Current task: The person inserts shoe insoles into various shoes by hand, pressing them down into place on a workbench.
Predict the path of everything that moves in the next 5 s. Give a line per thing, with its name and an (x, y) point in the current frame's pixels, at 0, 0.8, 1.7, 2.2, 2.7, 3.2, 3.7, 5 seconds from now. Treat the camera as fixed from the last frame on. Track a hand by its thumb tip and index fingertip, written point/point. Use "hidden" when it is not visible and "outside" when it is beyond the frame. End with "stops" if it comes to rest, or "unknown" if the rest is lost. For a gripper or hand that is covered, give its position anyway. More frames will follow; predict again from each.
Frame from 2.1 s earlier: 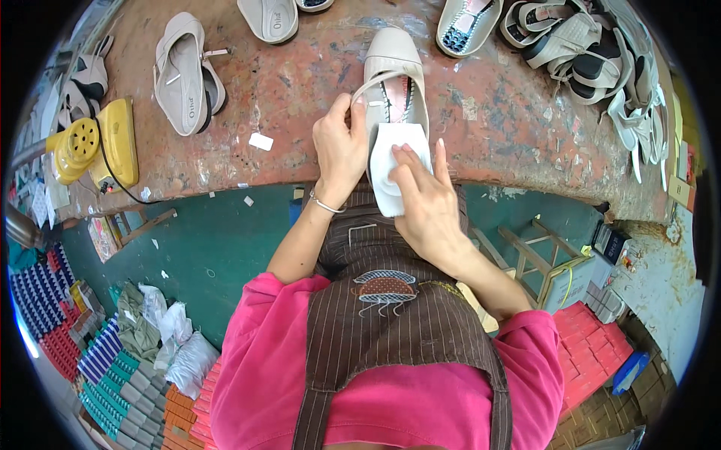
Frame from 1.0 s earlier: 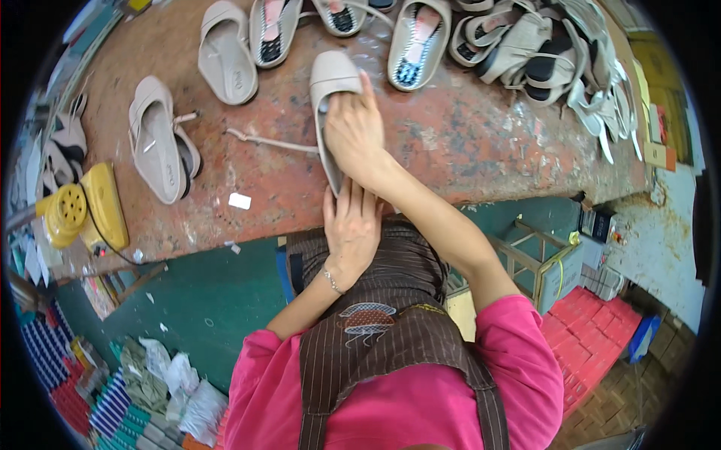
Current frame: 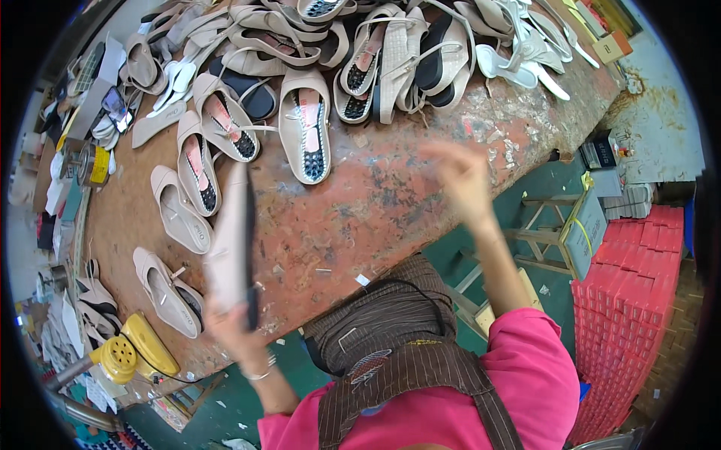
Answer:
beige strap shoe: (232, 242) (146, 295) stops
beige strap shoe: (305, 126) (303, 116) (298, 274) (298, 280) (300, 266) (294, 253) (290, 260) (300, 238)
beige insole with white underside: (505, 67) (505, 98) (284, 294) (274, 297) (295, 287) (293, 265) (318, 272) (279, 245)
left hand: (242, 304)/(223, 281) (325, 151)/(309, 140) (296, 302)/(257, 293) (285, 294)/(268, 291) (282, 281)/(275, 281) (300, 271)/(291, 268) (325, 295)/(321, 260) (362, 296)/(353, 282)
right hand: (438, 171)/(426, 156) (504, 103)/(503, 90) (325, 275)/(294, 272) (312, 287)/(297, 288) (312, 274)/(299, 279) (315, 198)/(300, 180) (348, 265)/(326, 240) (311, 265)/(294, 236)

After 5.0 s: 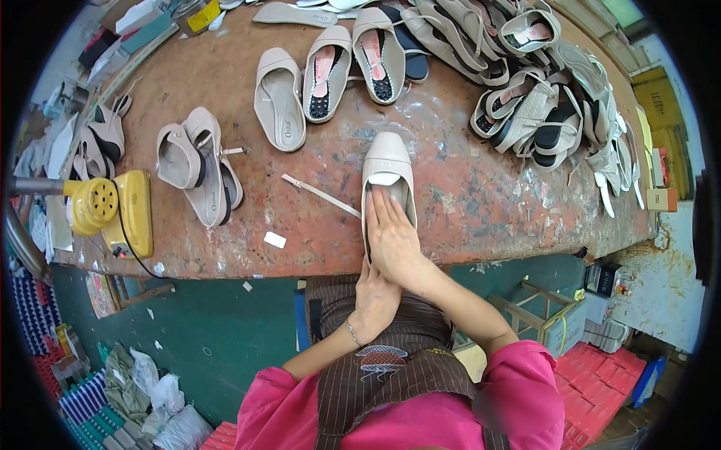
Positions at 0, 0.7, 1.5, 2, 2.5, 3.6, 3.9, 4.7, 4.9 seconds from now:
beige strap shoe: (388, 193) (386, 190) (159, 130) (166, 132) (160, 128) hidden hidden hidden hidden
beige insole with white underside: (384, 186) (289, 171) (165, 160) hidden hidden hidden hidden hidden hidden
beige strap shoe: (379, 54) (379, 54) (379, 53) (379, 63) (347, 85) (338, 98) stops
beige strap shoe: hidden hidden (429, 34) (429, 34) (429, 34) (386, 120) (374, 125) (376, 209) (379, 206)
beige insole with white underside: hidden hidden hidden hidden hidden (595, 155) (602, 157) (511, 227) (494, 197)
left hand: (396, 279)/(394, 261) (396, 274)/(396, 247) (205, 171)/(193, 181) (189, 171)/(181, 160) (315, 174)/(286, 147) (359, 169)/(336, 146) (343, 143)/(340, 147) (339, 231)/(298, 210) (349, 230)/(308, 202)
right hand: (372, 225)/(372, 191) (370, 197)/(372, 184) (404, 88)/(403, 94) (404, 102)/(400, 96) (370, 125)/(362, 100) (604, 158)/(602, 159) (595, 173)/(594, 164) (540, 203)/(521, 186) (495, 198)/(487, 176)

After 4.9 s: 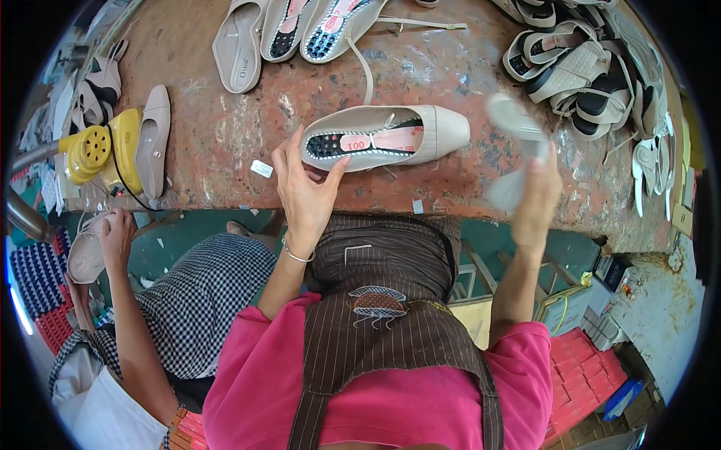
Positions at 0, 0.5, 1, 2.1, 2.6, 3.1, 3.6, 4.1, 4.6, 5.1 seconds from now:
beige strap shoe: (383, 137) (370, 129) (363, 127) (372, 132) (403, 136) (408, 126) (416, 118) (416, 116) (294, 117) (259, 42)
beige insole with white underside: (518, 152) (389, 139) (376, 134) (386, 138) (400, 151) (396, 123) (402, 116) (371, 98) (325, 75) (258, 51)
bunch of beige shoes: (569, 73) (569, 73) (569, 73) (569, 73) (569, 73) (569, 73) (569, 73) (569, 73) (569, 73) (542, 74)
left hand: (344, 161)/(300, 129) (334, 164)/(321, 144) (322, 143)/(313, 142) (312, 129)/(312, 131) (393, 213)/(382, 212) (405, 220)/(410, 191) (400, 218)/(404, 189) (393, 214)/(395, 190) (288, 184)/(276, 167) (467, 106)/(469, 32)
right hand: (520, 154)/(514, 124) (365, 165)/(347, 149) (360, 155)/(343, 139) (381, 166)/(366, 153) (405, 136)/(418, 97) (398, 143)/(406, 108) (392, 138)/(406, 116) (380, 129)/(396, 102) (508, 138)/(503, 116) (626, 120)/(612, 110)

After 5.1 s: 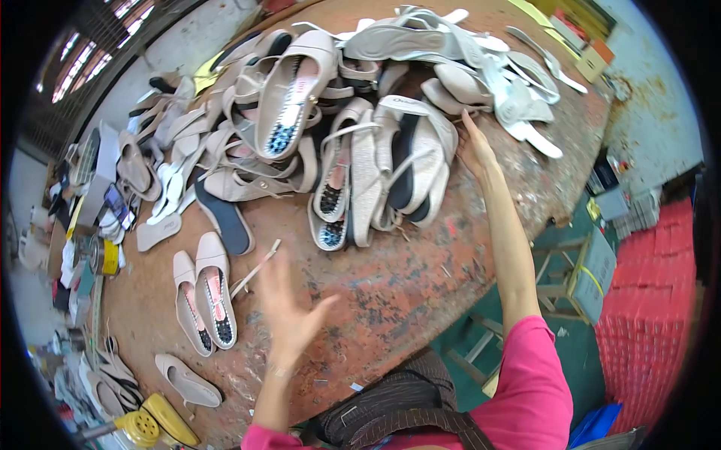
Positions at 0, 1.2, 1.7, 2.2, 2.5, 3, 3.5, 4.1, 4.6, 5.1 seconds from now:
bunch of beige shoes: (381, 169) (249, 267) (248, 322) stops
beige strap shoe: hidden hidden (253, 246) (321, 343) (324, 343) (329, 353) (327, 358) (331, 351) (315, 348) (310, 351)
beige insole with white underside: hidden (265, 239) (399, 291) (366, 307) (327, 359) (322, 362) (323, 365) (330, 358) (309, 352) (325, 391)
left hand: (328, 300)/(277, 257) (253, 315)/(234, 299) (217, 311)/(226, 301) (269, 393)/(271, 385) (280, 396)/(256, 393) (307, 399)/(264, 389) (287, 393)/(270, 388) (275, 390)/(275, 389) (320, 412)/(318, 418) (368, 405)/(351, 384)
right hand: (464, 113)/(451, 117) (295, 251)/(310, 214) (444, 274)/(437, 246) (404, 249)/(405, 229) (368, 338)/(354, 321) (308, 390)/(294, 387) (306, 390)/(293, 386) (312, 399)/(296, 395) (301, 363)/(286, 334) (328, 406)/(313, 401)

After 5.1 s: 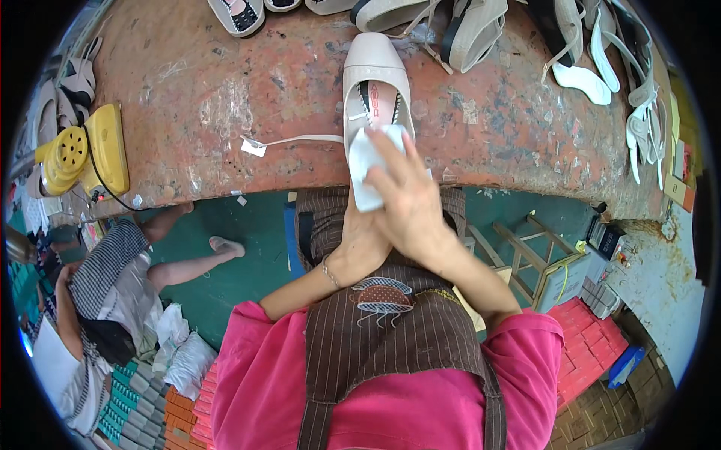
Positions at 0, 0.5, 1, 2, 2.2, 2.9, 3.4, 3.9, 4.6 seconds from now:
beige strap shoe: (377, 110) (376, 109) (373, 108) (165, 111) stops
beige insole with white underside: (374, 163) (375, 120) hidden hidden hidden (167, 123) stops
beige strap shoe: (473, 32) (473, 32) (473, 32) (473, 32) (473, 32) (380, 129) (380, 135) (378, 137) (385, 129)
beige insole with white underside: (581, 82) (581, 82) (581, 82) (572, 91) (557, 102) (559, 153) (423, 132) (388, 136) (395, 125)
left hand: (402, 214)/(404, 176) (395, 216)/(393, 186) (391, 213)/(392, 182) (238, 126)/(213, 123) (479, 80)/(479, 48) (305, 137)/(296, 124) (344, 163)/(296, 121) (320, 142)/(305, 132) (315, 151)/(314, 158)
right hand: (376, 182)/(367, 163) (364, 131)/(362, 89) (364, 126)/(375, 90) (566, 96)/(568, 89) (550, 127)/(566, 115) (556, 154)/(554, 126) (407, 152)/(388, 131) (370, 161)/(353, 144) (396, 159)/(381, 143)

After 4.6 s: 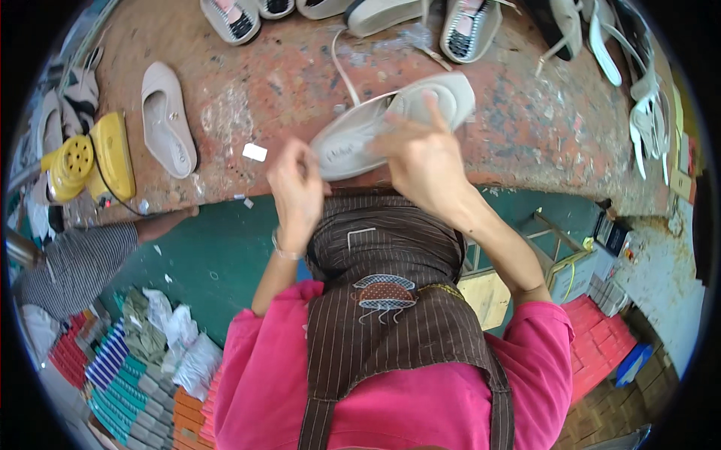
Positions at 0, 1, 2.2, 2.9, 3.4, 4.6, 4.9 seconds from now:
beige strap shoe: (383, 130) (419, 122) (398, 123) (136, 103) stops
beige insole with white underside: (392, 126) (413, 119) (403, 126) (133, 97) hidden hidden hidden
beige strap shoe: (470, 28) (470, 28) (470, 28) (469, 9) (433, 119) (391, 134) (395, 133)
beige insole with white underside: hidden hidden hidden (605, 53) (577, 159) (404, 133) (408, 136)
left hand: (315, 154)/(314, 161) (411, 222)/(417, 196) (405, 211)/(400, 196) (475, 83)/(470, 57) (387, 153)/(387, 144) (330, 130)/(319, 121) (320, 121)/(320, 125)
right hand: (394, 160)/(379, 145) (415, 142)/(432, 108) (468, 155)/(453, 133) (598, 83)/(610, 77) (600, 161)/(588, 142) (374, 151)/(362, 140) (361, 165)/(337, 144)

